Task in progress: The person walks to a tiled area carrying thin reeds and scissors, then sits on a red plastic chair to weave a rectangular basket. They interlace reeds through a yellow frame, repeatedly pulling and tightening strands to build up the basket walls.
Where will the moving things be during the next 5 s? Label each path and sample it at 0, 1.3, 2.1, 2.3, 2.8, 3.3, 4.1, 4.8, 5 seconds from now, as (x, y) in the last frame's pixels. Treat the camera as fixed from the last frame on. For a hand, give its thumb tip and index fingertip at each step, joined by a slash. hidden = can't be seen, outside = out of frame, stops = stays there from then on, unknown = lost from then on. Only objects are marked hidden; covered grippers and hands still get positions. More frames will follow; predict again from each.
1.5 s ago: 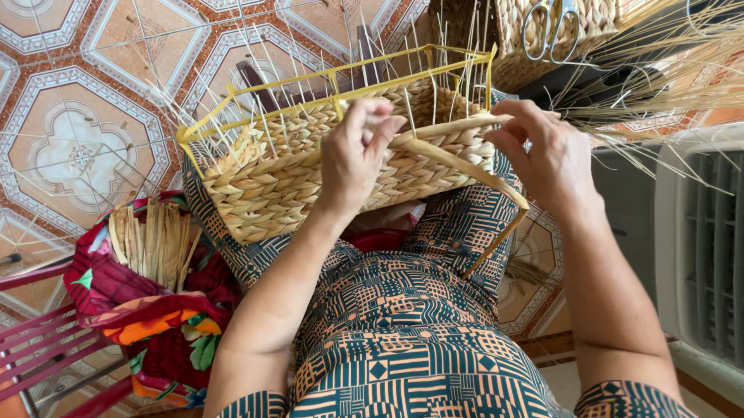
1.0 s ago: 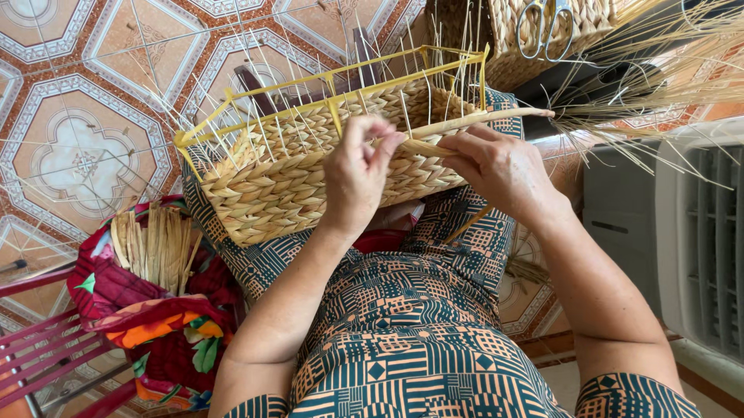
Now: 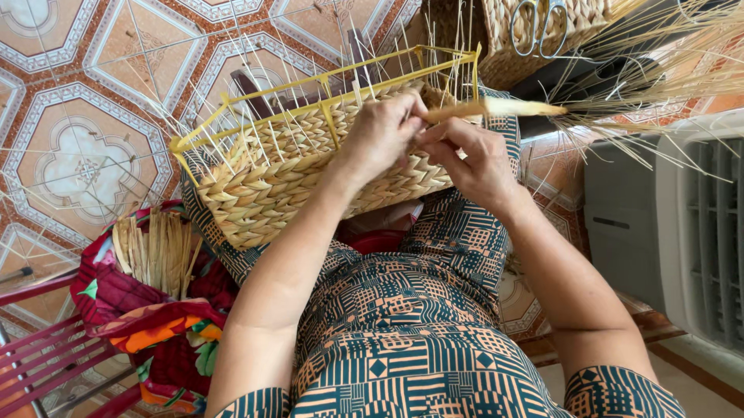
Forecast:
short dried reed strand: hidden (454, 88) (459, 118) (476, 110) (460, 108) (473, 140) (480, 148) (466, 82) (482, 86)
dried reed strand: (494, 108) (441, 129) (479, 155) (479, 155) (588, 100) (556, 52) (502, 115) (496, 154) (494, 167)
left hand: (421, 118)/(420, 119) (425, 113)/(424, 117) (434, 107)/(437, 109) (418, 110)/(413, 109) (448, 110)/(443, 112) (435, 106)/(434, 112) (433, 102)/(427, 98) (459, 109)/(448, 113) (461, 100)/(452, 109)
right hand: (429, 139)/(431, 136) (451, 115)/(454, 113) (478, 120)/(494, 111) (493, 116)/(509, 107) (478, 117)/(480, 108) (479, 90)/(474, 97) (509, 126)/(515, 103) (461, 82)/(477, 66) (479, 89)/(477, 66)

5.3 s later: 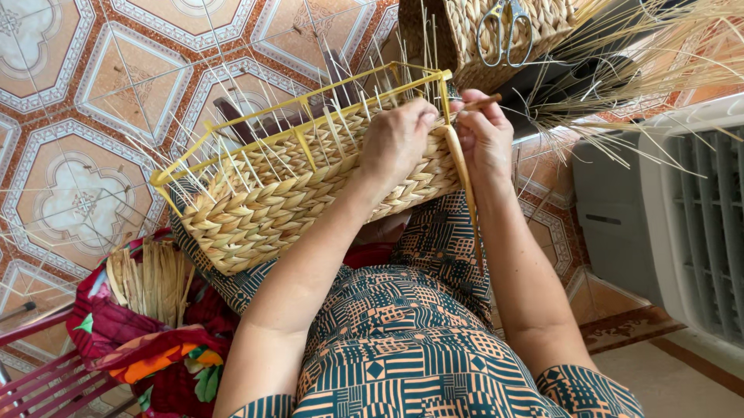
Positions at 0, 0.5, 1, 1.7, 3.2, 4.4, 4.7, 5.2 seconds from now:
woven basket with yellow frame: (309, 168) (328, 171) (328, 171) (328, 171) (305, 175) stops
short dried reed strand: (479, 103) (472, 105) (472, 105) (472, 105) (472, 105) (465, 104) (463, 104) hidden
dried reed strand: (465, 180) (465, 180) (465, 180) (465, 180) (465, 180) (465, 180) (465, 180) (476, 100)
long dried reed strand: hidden hidden hidden hidden (617, 182) (554, 138) (474, 121) (472, 123)
left hand: (431, 112)/(431, 116) (113, 230)/(100, 215) (171, 273)/(172, 268) (174, 267)/(166, 270) (426, 152)/(429, 141) (418, 108)/(423, 128) (431, 111)/(431, 123) (429, 116)/(433, 125)
right hand: (461, 112)/(468, 93) (546, 124)/(546, 108) (554, 129)/(553, 120) (536, 134)/(535, 134) (725, 162)/outside (447, 119)/(445, 112) (468, 109)/(468, 97) (472, 91)/(476, 94)

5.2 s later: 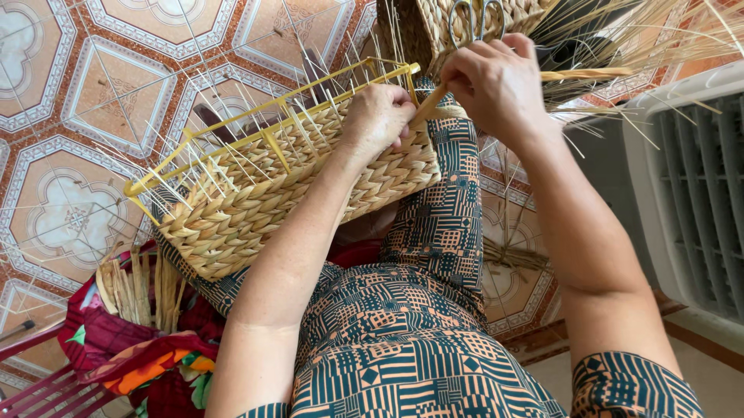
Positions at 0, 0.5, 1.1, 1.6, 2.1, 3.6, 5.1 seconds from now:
woven basket with yellow frame: (287, 172) (293, 166) (338, 153) (362, 167) (353, 168) stops
dried reed strand: (448, 87) (435, 76) (275, 221) (307, 260) (349, 342) (267, 281) (333, 353)
long dried reed strand: (451, 113) (477, 124) (477, 290) (395, 365) (400, 371) (425, 277) (389, 360)
left hand: (407, 107)/(412, 117) (421, 94)/(411, 109) (257, 217)/(245, 237) (251, 280)/(224, 272) (256, 276)/(247, 279) (285, 266)/(275, 260) (270, 277)/(254, 266)
right hand: (447, 79)/(451, 82) (445, 110)/(445, 104) (476, 132)/(450, 106) (440, 218)/(441, 185) (319, 274)/(295, 272) (344, 259)/(323, 244) (343, 309)/(306, 320)

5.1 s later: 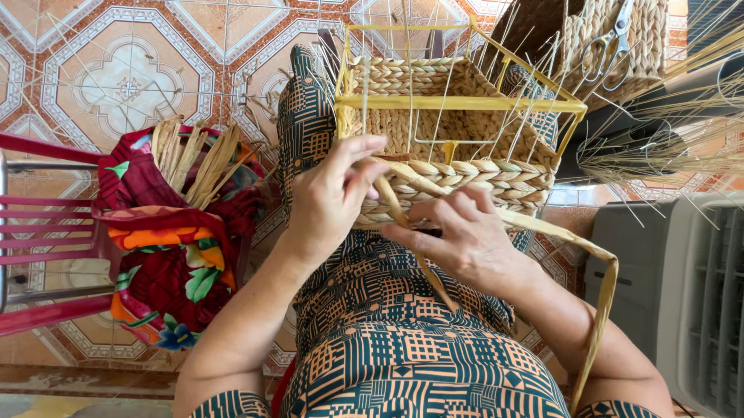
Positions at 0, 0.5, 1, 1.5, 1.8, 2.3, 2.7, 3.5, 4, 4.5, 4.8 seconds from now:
dried reed strand: (418, 253) (459, 175) (496, 141) (450, 167) (453, 179) (523, 148) (421, 181) (448, 215) (460, 179) (457, 153) (448, 151)
long dried reed strand: (546, 229) (491, 241) (491, 241) (491, 241) (471, 209) (561, 199) (515, 189) (502, 175) (491, 190) stops
left hand: (384, 164)/(376, 147) (397, 163)/(393, 156) (408, 158)/(407, 161) (388, 156)/(387, 144) (417, 178)/(418, 156) (416, 161)/(411, 148) (418, 155)/(413, 149) (413, 159)/(408, 136) (446, 197)/(438, 182) (440, 175)/(434, 151) (440, 166)/(435, 152)
right hand: (425, 230)/(398, 217) (435, 175)/(431, 139) (458, 183)/(469, 146) (496, 203)/(504, 178) (473, 220)/(473, 194) (457, 168)/(458, 134) (446, 194)/(443, 185) (515, 200)/(530, 181) (474, 166)/(488, 159) (472, 172)/(468, 157) (460, 161)/(458, 146)

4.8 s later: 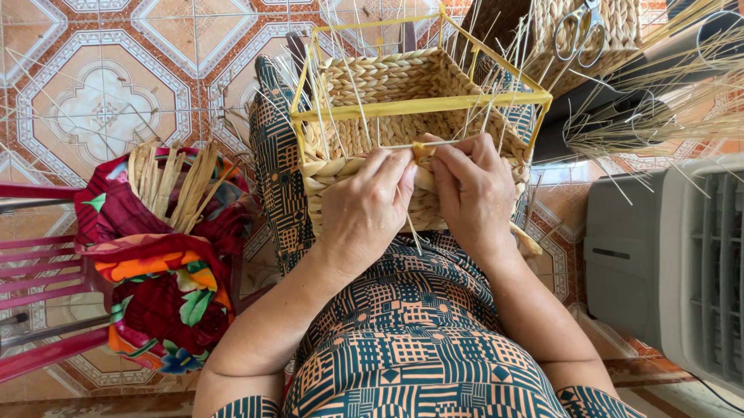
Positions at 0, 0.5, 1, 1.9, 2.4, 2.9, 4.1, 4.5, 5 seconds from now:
dried reed strand: (423, 151) (422, 153) (454, 158) (467, 165) (477, 155) (477, 155) hidden hidden hidden
long dried reed strand: (523, 238) (523, 238) (523, 238) (523, 238) (523, 238) (523, 238) (563, 249) (510, 238) (495, 248)
left hand: (415, 168)/(409, 154) (404, 178)/(403, 151) (403, 170)/(400, 152) (387, 185)/(397, 158) unknown
right hand: (436, 160)/(432, 145) (441, 152)/(445, 148) (451, 156)/(468, 157) (502, 167)/(507, 172) (568, 170)/(564, 166) (568, 182)/(564, 179) (446, 162)/(459, 157) (437, 181)/(450, 169) (442, 185)/(455, 180)

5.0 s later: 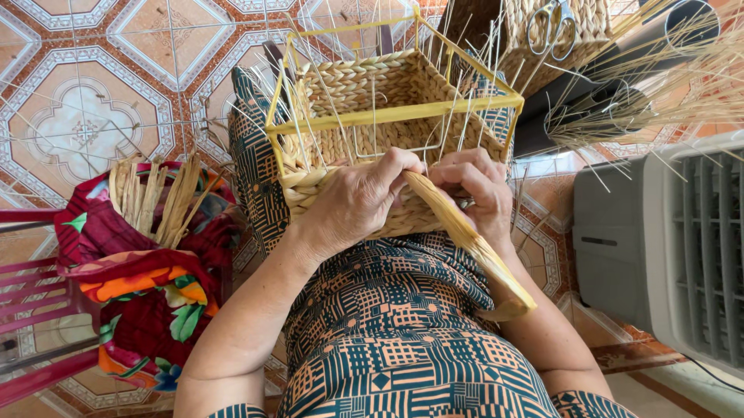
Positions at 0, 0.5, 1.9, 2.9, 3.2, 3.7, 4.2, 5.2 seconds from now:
dried reed strand: hidden (437, 187) (434, 155) (459, 150) stops
long dried reed strand: (477, 244) (542, 194) (482, 197) stops
left hand: (411, 178)/(412, 165) (412, 168)/(407, 161) (423, 161)/(418, 154) (230, 166)/(226, 148) (101, 184)/(89, 172) (184, 207)/(178, 206) (186, 206)/(182, 204) (442, 217)/(437, 196)
right hand: (422, 185)/(434, 179) (461, 175)/(468, 165) (445, 158)/(445, 144) (550, 160)/(551, 149) (596, 168)/(592, 163) (574, 166)/(578, 161) (545, 167)/(549, 165) (642, 206)/(641, 190)

